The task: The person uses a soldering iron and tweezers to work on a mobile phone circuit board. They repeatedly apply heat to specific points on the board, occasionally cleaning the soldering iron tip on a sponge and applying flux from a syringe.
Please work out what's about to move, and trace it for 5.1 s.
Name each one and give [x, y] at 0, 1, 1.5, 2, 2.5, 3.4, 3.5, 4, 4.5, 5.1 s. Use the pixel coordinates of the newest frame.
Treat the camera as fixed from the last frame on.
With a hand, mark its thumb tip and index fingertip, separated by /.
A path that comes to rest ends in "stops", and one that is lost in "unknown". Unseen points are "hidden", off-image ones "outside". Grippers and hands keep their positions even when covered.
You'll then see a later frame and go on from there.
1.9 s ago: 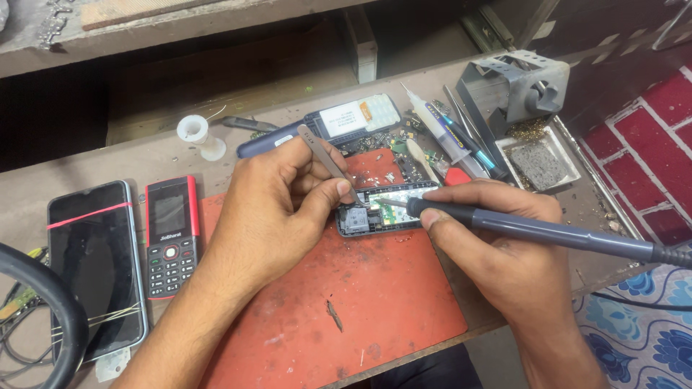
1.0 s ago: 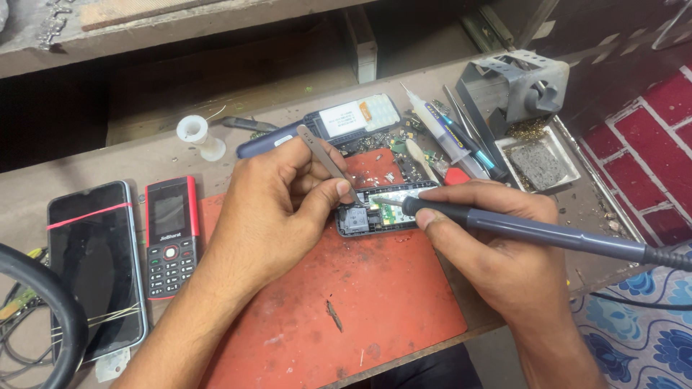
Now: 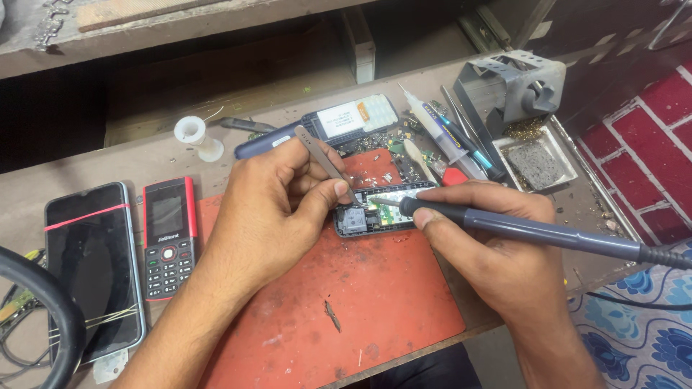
blue-grey soldering iron: [511, 227] [513, 229] [517, 226] [523, 226] [517, 227] [684, 159] [661, 157] [640, 160] [630, 164] [637, 163]
brown metal tweezers: [327, 164] [327, 165] [328, 165] [328, 165] [327, 165] [431, 77] [493, 75] hidden hidden hidden
left hand: [335, 183]/[338, 180] [336, 184]/[336, 181] [338, 183]/[338, 180] [335, 184]/[335, 181] [336, 184]/[337, 180] [441, 98]/[425, 105] [492, 97]/[475, 98] [515, 111]/[509, 117] [502, 115]/[511, 113] [512, 109]/[511, 111]
right hand: [424, 217]/[424, 196] [425, 219]/[425, 198] [428, 215]/[428, 193] [433, 213]/[433, 191] [429, 214]/[431, 193] [588, 141]/[584, 137] [576, 134]/[578, 127] [556, 136]/[563, 121] [565, 131]/[574, 116] [571, 135]/[578, 121]

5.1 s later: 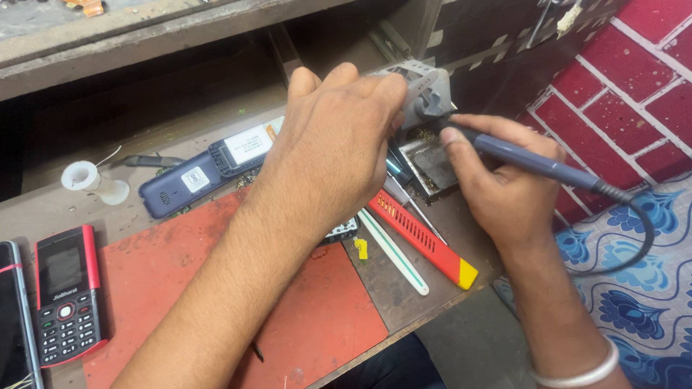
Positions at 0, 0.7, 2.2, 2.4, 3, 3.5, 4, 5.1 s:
blue-grey soldering iron: [508, 152] [562, 152] [412, 230] stops
brown metal tweezers: hidden [399, 85] [235, 196] stops
left hand: [390, 118]/[389, 119] [389, 105]/[380, 118] [246, 207]/[242, 206] stops
right hand: [453, 134]/[458, 120] [527, 137]/[518, 141] [337, 225]/[341, 208] stops

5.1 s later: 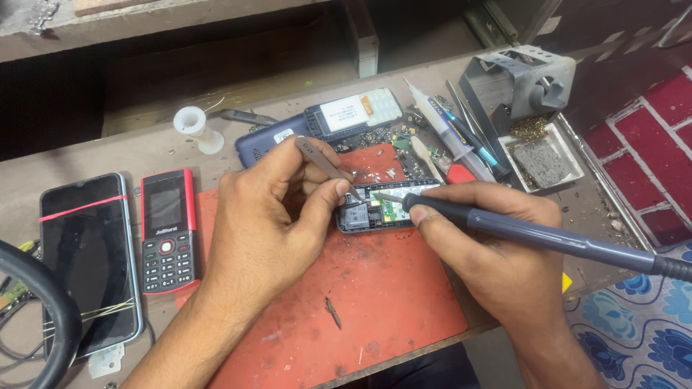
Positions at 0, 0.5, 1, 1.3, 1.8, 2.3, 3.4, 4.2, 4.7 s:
blue-grey soldering iron: [512, 229] [515, 230] [513, 230] [517, 231] [518, 232] [519, 230] [521, 231] [523, 228] [527, 229]

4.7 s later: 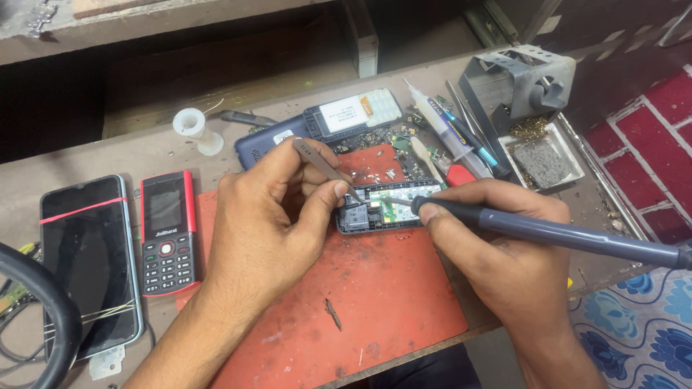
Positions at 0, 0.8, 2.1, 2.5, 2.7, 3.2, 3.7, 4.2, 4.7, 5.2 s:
blue-grey soldering iron: [527, 228] [525, 226] [524, 229] [526, 227] [527, 227] [589, 238] [686, 297] [678, 294] [622, 280] [572, 265]
brown metal tweezers: [328, 170] [327, 170] [327, 171] [328, 172] [327, 171] [315, 173] [354, 197] [311, 166] [321, 173] [307, 158]
opened phone with exposed circuit board: [389, 207] [389, 207] [389, 207] [389, 207] [389, 207] [389, 207] [393, 216] [362, 201] [349, 229] [341, 225]
left hand: [335, 183]/[333, 181] [335, 184]/[333, 179] [334, 184]/[331, 179] [336, 185]/[333, 181] [334, 185]/[331, 182] [311, 194]/[328, 186] [363, 248]/[365, 185] [320, 221]/[324, 163] [308, 189]/[339, 156] [347, 280]/[313, 161]
right hand: [431, 210]/[433, 199] [432, 209]/[434, 199] [430, 209]/[433, 199] [431, 209]/[433, 200] [429, 210]/[431, 200] [510, 205]/[509, 188] [588, 245]/[579, 234] [581, 246]/[570, 235] [532, 242]/[525, 227] [484, 237]/[480, 213]

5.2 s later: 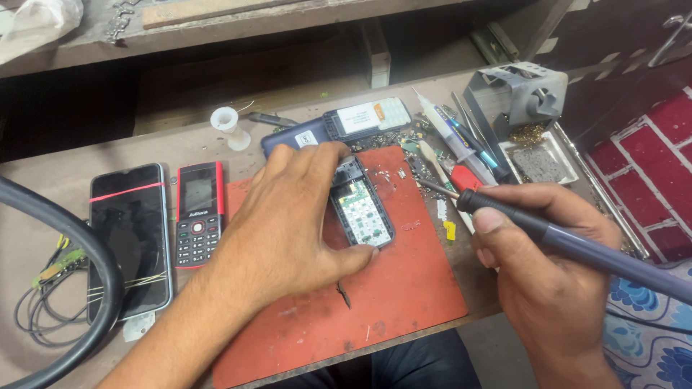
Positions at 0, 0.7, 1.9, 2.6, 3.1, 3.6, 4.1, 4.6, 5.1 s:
blue-grey soldering iron: [562, 240] [496, 210] [502, 204] stops
brown metal tweezers: [332, 143] [315, 121] [331, 150] stops
left hand: [361, 254]/[336, 148] [327, 136]/[322, 118] [352, 162]/[332, 159] [351, 164]/[338, 155] stops
right hand: [485, 217]/[482, 196] [416, 197]/[417, 180] [413, 198]/[415, 184] [411, 197]/[413, 185] [412, 196]/[413, 185] [410, 196]/[411, 187] [411, 197]/[410, 187] [409, 194]/[410, 185] [411, 201]/[410, 189]

